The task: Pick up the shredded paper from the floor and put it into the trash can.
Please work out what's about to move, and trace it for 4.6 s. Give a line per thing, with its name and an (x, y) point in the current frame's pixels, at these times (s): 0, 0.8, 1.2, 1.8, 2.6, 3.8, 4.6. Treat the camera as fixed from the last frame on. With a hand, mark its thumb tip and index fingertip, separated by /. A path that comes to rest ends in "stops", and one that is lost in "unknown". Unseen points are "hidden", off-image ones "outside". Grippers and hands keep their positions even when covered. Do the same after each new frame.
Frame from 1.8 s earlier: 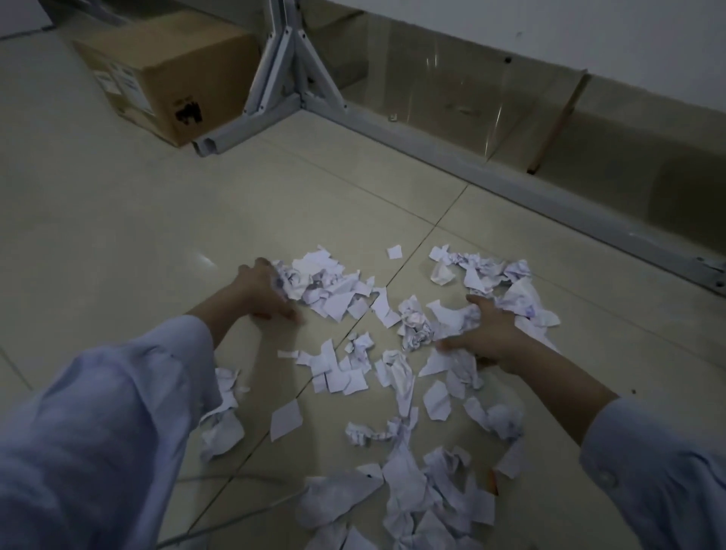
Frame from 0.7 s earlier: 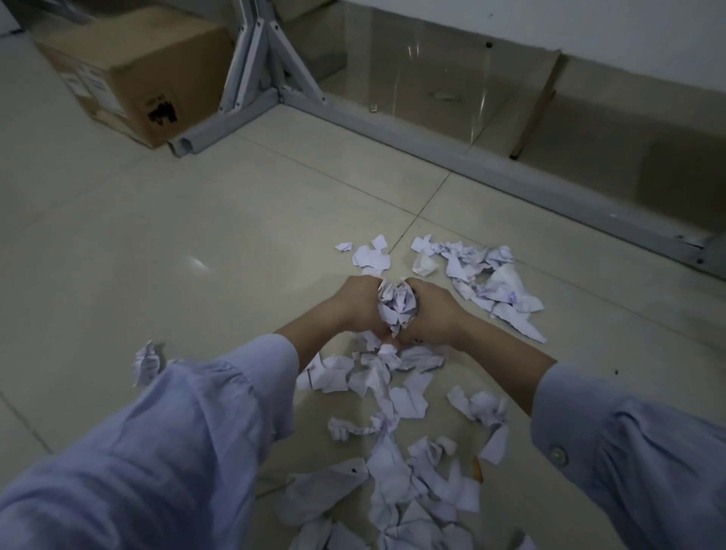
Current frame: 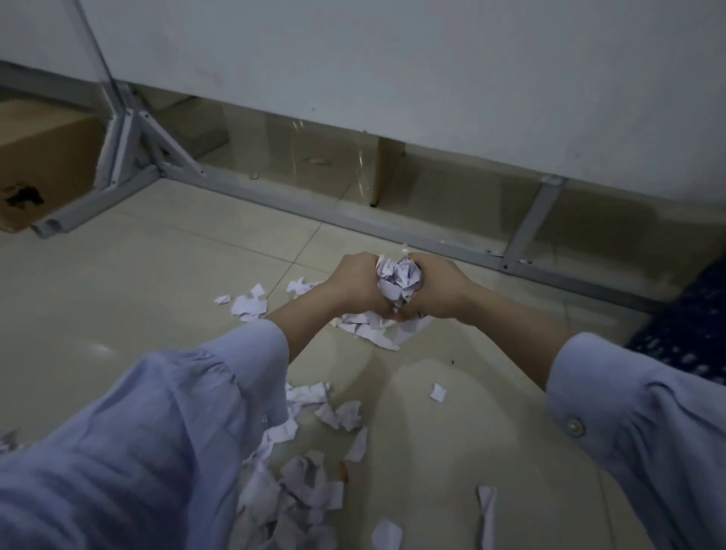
bunch of crumpled white paper scraps: (398, 279) outside outside outside hidden hidden hidden
bunch of torn white paper: (289, 490) (289, 490) (289, 490) (289, 490) (289, 490) (289, 490) (292, 515)
large paper piece with black mark: (223, 549) (223, 549) (223, 549) (223, 549) (223, 549) (223, 549) outside
left hand: (398, 312)/(386, 290) outside outside outside outside (186, 460)/(182, 414) outside
right hand: (398, 314)/(397, 285) outside outside outside outside (312, 467)/(314, 368) outside/(286, 457)

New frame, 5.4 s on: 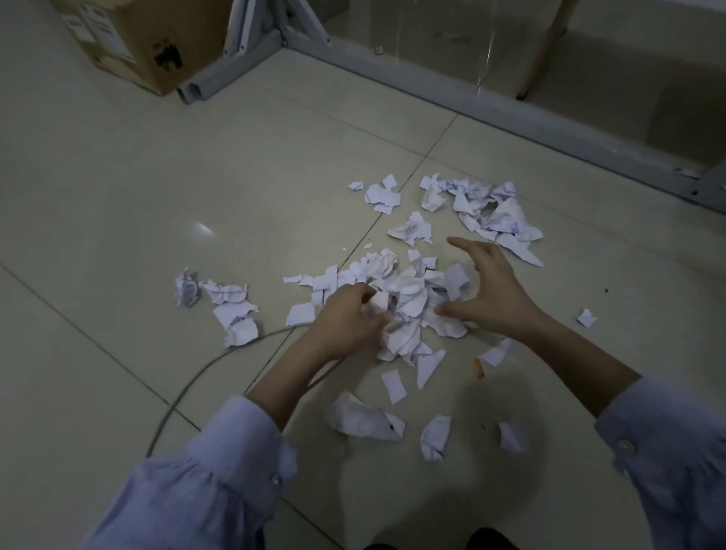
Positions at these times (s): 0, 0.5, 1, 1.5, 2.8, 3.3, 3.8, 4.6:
bunch of torn white paper: (408, 301) (399, 304) (394, 304) (401, 306) (669, 200) outside hidden outside
gray cable: (210, 365) (184, 370) (187, 364) (187, 364) hidden hidden hidden hidden
left hand: (389, 313)/(376, 296) (311, 386)/(324, 364) (367, 359)/(336, 257) (381, 345)/(382, 275) (609, 248)/(603, 215) outside outside outside
right hand: (437, 309)/(450, 238) (426, 348)/(447, 247) (411, 356)/(431, 251) (393, 323)/(396, 271) (627, 248)/(640, 198) outside outside outside

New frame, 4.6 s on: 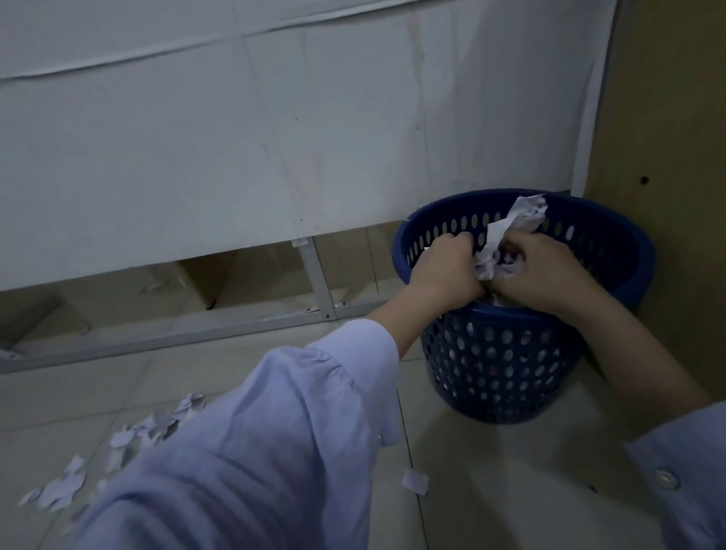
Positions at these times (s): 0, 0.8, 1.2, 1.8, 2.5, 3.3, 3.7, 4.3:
bunch of shredded white paper: (153, 429) (153, 429) (153, 429) (153, 429) (152, 439) (138, 451) (145, 451) (137, 456)
left hand: (481, 275)/(467, 263) (458, 259)/(449, 241) (264, 262)/(264, 237) outside/(0, 439) outside/(6, 512) (122, 502)/(100, 441) (137, 490)/(128, 438) (132, 481)/(108, 472)
right hand: (484, 267)/(497, 267) (479, 259)/(473, 239) (303, 249)/(290, 233) (90, 434)/(61, 393) (172, 473)/(166, 390) (155, 480)/(146, 405) (146, 484)/(146, 430) (145, 465)/(144, 457)

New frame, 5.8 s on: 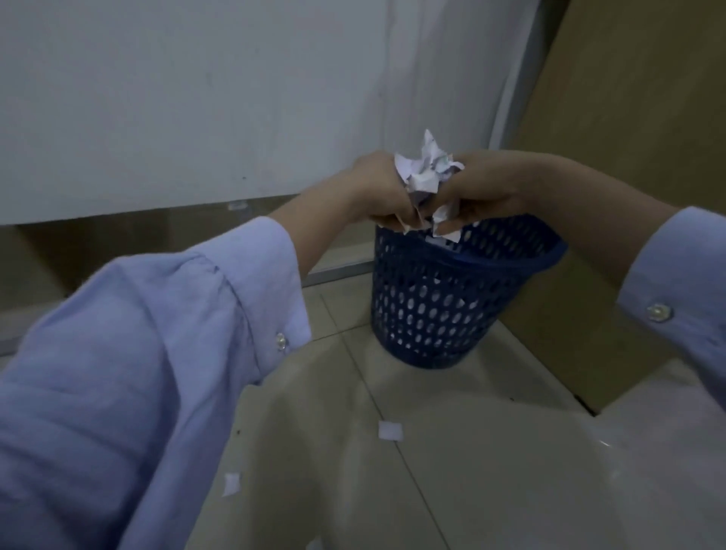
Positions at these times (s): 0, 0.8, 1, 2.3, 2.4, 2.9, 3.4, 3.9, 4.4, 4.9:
left hand: (419, 228)/(418, 207) (469, 240)/(463, 235) (451, 230)/(449, 230) outside outside outside outside outside unknown
right hand: (417, 220)/(405, 194) (458, 243)/(466, 236) (448, 233)/(455, 224) (20, 494)/(27, 437) outside outside outside outside outside outside

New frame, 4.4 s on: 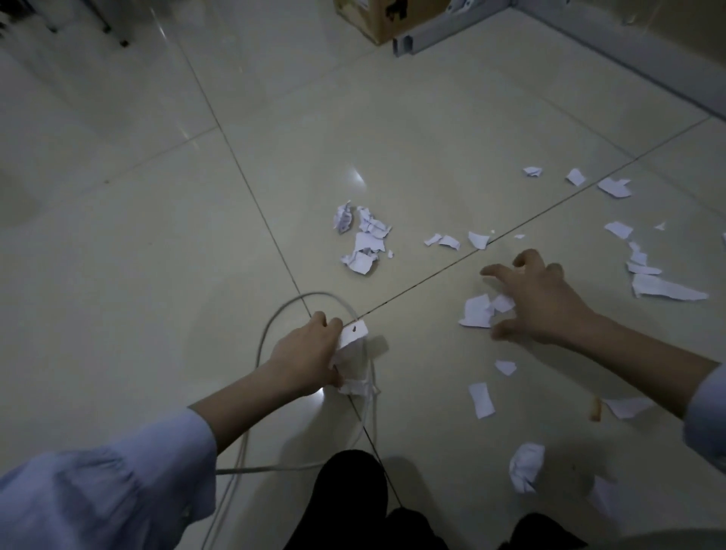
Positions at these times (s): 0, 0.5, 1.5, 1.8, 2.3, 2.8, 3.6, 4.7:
small clump of crumpled paper: (365, 239) (365, 239) (365, 239) (365, 239) (360, 217) (368, 240) (406, 264) (418, 277)
large paper piece with black mark: (351, 338) (354, 364) (348, 293) (341, 248) (376, 222) (386, 254) (417, 279) (454, 274)
handful of small paper scraps: (493, 307) (478, 319) (465, 335) (470, 338) (481, 240) (456, 249) (450, 289) (473, 299)
gray cable: (286, 304) (286, 304) (282, 342) (304, 302) (319, 280) stops
left hand: (340, 379)/(330, 338) (341, 376)/(337, 362) (362, 321)/(351, 308) (355, 279)/(341, 267) (390, 258)/(372, 231) (360, 289)/(374, 203) (392, 274)/(412, 243) (409, 259)/(427, 243)
right hand: (489, 332)/(483, 271) (478, 311)/(480, 310) (469, 351)/(449, 326) (474, 333)/(467, 337) (474, 244)/(466, 240) (444, 282)/(439, 222) (437, 306)/(440, 270) (475, 285)/(469, 275)

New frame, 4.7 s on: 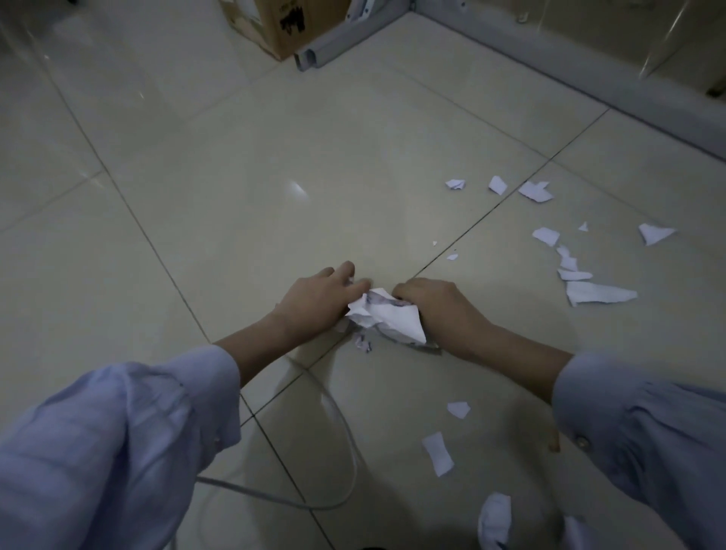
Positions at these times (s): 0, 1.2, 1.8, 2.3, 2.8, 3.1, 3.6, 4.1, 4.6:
small clump of crumpled paper: (357, 315) outside hidden hidden hidden hidden hidden hidden hidden
large paper piece with black mark: (390, 316) outside hidden hidden hidden hidden hidden hidden hidden
handful of small paper scraps: (420, 329) outside hidden hidden hidden hidden hidden hidden hidden
left hand: (343, 300)/(361, 278) outside unknown
right hand: (417, 319)/(408, 310) outside unknown

